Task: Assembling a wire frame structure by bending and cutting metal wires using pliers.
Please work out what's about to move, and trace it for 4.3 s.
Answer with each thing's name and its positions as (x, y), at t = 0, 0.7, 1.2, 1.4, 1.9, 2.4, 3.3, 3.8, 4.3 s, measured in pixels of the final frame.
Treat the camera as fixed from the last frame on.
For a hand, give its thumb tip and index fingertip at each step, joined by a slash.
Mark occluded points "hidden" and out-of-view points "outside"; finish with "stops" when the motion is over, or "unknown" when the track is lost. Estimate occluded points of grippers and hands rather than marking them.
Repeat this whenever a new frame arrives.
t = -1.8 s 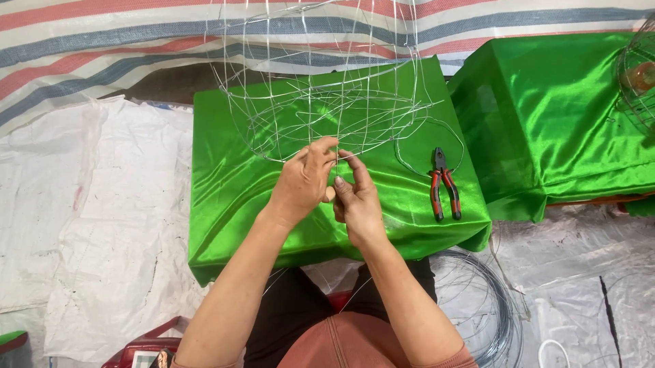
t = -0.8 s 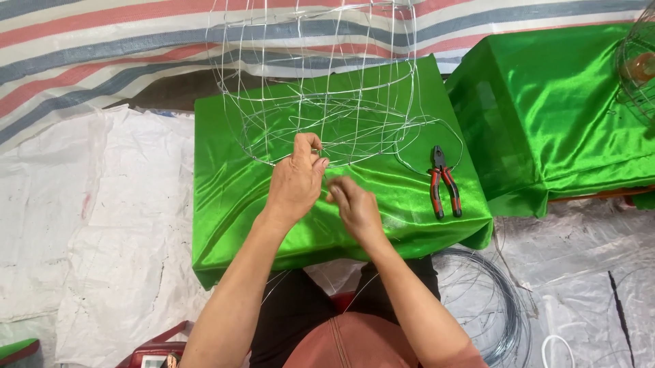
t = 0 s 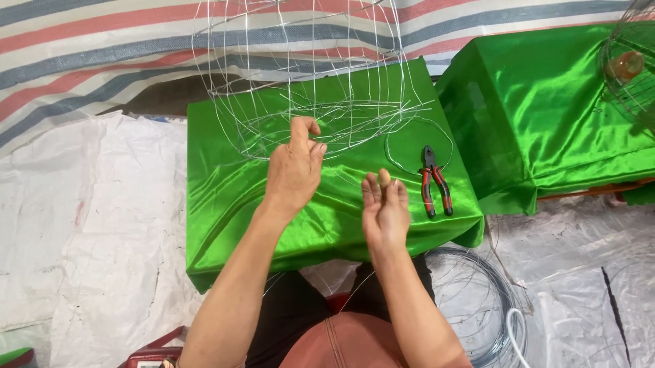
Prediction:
wire cage frame: (301, 72) (321, 83) (324, 83) (324, 81) (309, 86) (320, 83) (326, 73) (338, 81) (335, 86)
left hand: (319, 145)/(320, 133) (349, 174)/(349, 163) (350, 178)/(350, 167) (349, 178)/(350, 169) (338, 180)/(333, 172) (341, 181)/(335, 170) (351, 188)/(349, 174) (346, 202)/(348, 199) (365, 204)/(358, 194)
right hand: (396, 184)/(394, 183) (338, 161)/(333, 159) (343, 202)/(343, 191) (333, 188)/(328, 180) (335, 180)/(333, 173) (324, 184)/(318, 172) (367, 182)/(368, 185) (359, 157)/(356, 164) (376, 171)/(367, 191)

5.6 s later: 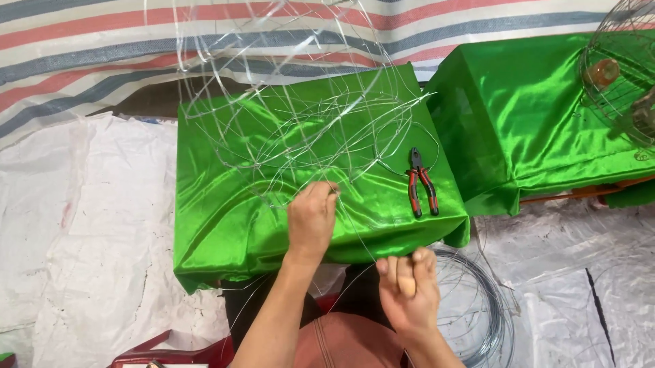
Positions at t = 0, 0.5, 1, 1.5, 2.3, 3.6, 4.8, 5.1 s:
wire cage frame: (290, 92) (287, 94) (289, 101) (301, 105) (288, 106) (305, 111) (316, 116) (315, 118)
left hand: (335, 190)/(338, 191) (323, 195)/(325, 195) (326, 206)/(322, 212) (327, 201)/(325, 208) (309, 205)/(307, 210) (332, 221)/(318, 196) (327, 235)/(335, 226) (331, 237)/(339, 230)
right hand: (423, 257)/(416, 261) (377, 186)/(375, 183) (319, 153)/(319, 153) (309, 176)/(293, 175) (303, 183)/(309, 182) (329, 208)/(327, 207) (333, 216)/(318, 219) (322, 223)/(327, 224)

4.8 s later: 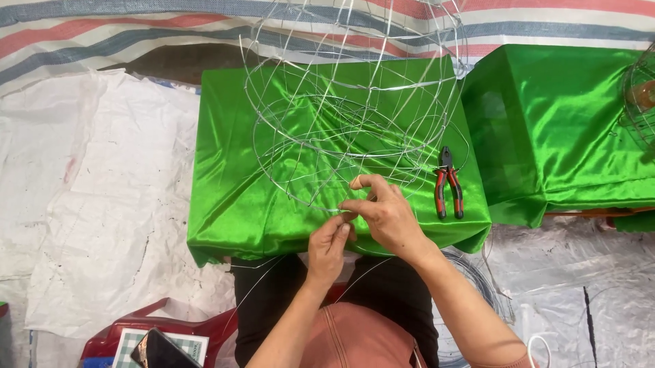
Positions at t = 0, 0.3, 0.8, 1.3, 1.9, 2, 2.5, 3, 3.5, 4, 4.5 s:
wire cage frame: (353, 98) (352, 101) (335, 103) (356, 106) (353, 108) (353, 108) (349, 108) (347, 108) (353, 112) (347, 111) (346, 111)
left hand: (349, 224)/(357, 216) (352, 227)/(360, 220) (337, 237)/(339, 239) (340, 234)/(341, 230) (337, 232)/(337, 227) (336, 228)/(333, 226) (347, 223)/(351, 219) (357, 227)/(365, 221) (359, 226)/(364, 226) (351, 231)/(358, 221) (355, 231)/(349, 214)
right hand: (357, 205)/(341, 206) (346, 212)/(351, 213) (339, 215)/(355, 219) (354, 220)/(354, 209) (354, 217)/(355, 214) (353, 218)/(355, 216) (377, 238)/(369, 228) (370, 225)/(366, 242) (361, 231)/(362, 250) (353, 239)/(347, 263) (379, 237)/(380, 231)

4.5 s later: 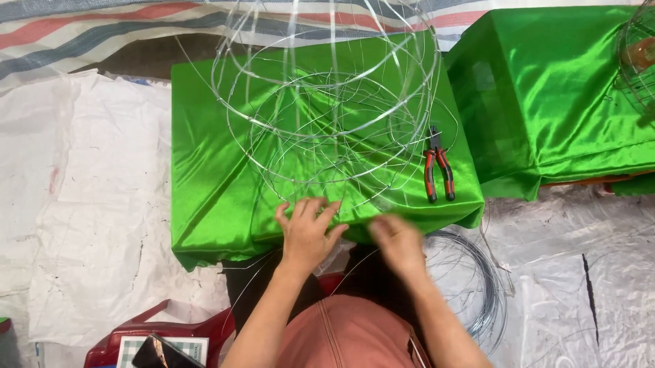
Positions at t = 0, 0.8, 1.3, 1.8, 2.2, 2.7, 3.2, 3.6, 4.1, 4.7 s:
wire cage frame: (325, 97) (332, 100) (336, 107) (347, 111) (349, 108) (347, 110) (352, 111) (344, 113) (351, 115) (345, 119)
red and black pliers: (437, 160) (438, 156) (447, 214) (384, 238) (372, 232) (363, 226) (358, 225) (359, 225) (356, 227) (375, 257)
left hand: (345, 223)/(338, 206) (317, 214)/(330, 222) (324, 219)/(334, 226) (330, 221)/(337, 231) stops
right hand: (372, 226)/(373, 219) (437, 169)/(444, 169) (447, 223)/(451, 235) (390, 248)/(391, 241) (389, 243)/(383, 229) (387, 235)/(383, 226) (378, 229)/(380, 223) (385, 231)/(374, 214) (378, 225)/(373, 215) (390, 284)/(384, 262)

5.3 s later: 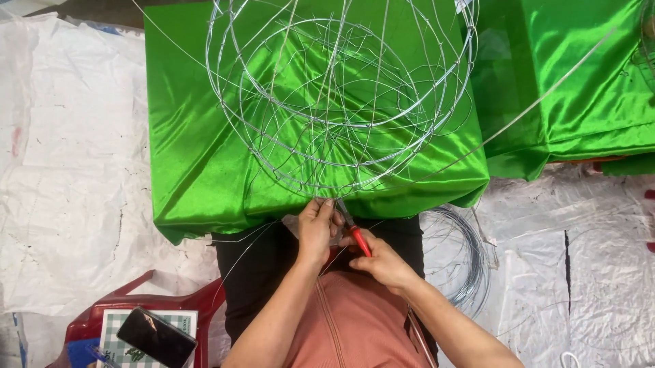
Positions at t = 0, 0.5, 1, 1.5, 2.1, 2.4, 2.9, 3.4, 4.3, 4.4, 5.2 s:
red and black pliers: (354, 230) (354, 228) (358, 229) (349, 244) (348, 241) (348, 240) (349, 241) (353, 246) (441, 187) (437, 173) (435, 164)
left hand: (330, 201)/(334, 205) (329, 201)/(335, 208) (332, 204)/(335, 196) (328, 196)/(336, 200) (328, 197)/(337, 199) (329, 198)/(338, 199) (330, 197)/(339, 199) (331, 196)/(339, 201) (316, 221)/(320, 214) (311, 219)/(314, 213) (313, 215)/(314, 204)
right hand: (346, 265)/(339, 243) (351, 263)/(343, 245) (352, 265)/(345, 245) (359, 273)/(337, 249) (361, 265)/(352, 254) (359, 266)/(352, 256) (350, 264)/(351, 259) (355, 271)/(347, 257) (429, 207)/(437, 201) (423, 194)/(437, 187) (422, 179)/(432, 171)

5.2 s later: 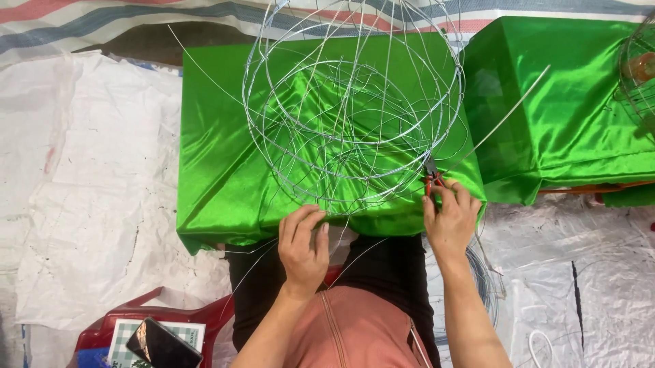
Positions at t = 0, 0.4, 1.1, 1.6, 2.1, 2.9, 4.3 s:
wire cage frame: (353, 102) (353, 102) (347, 100) (346, 97) (352, 97) (339, 92) (331, 73)
left hand: (324, 222)/(325, 212) (335, 238)/(338, 224) (353, 236)/(346, 208) (350, 227)/(347, 206) (355, 229)/(351, 208) (340, 214)/(340, 201) (323, 179)/(325, 178)
right hand: (424, 198)/(433, 191) (395, 213)/(394, 207) (353, 207)/(354, 210) (351, 207)/(350, 211) (358, 201)/(363, 193) (375, 218)/(370, 213) (366, 218)/(365, 210)

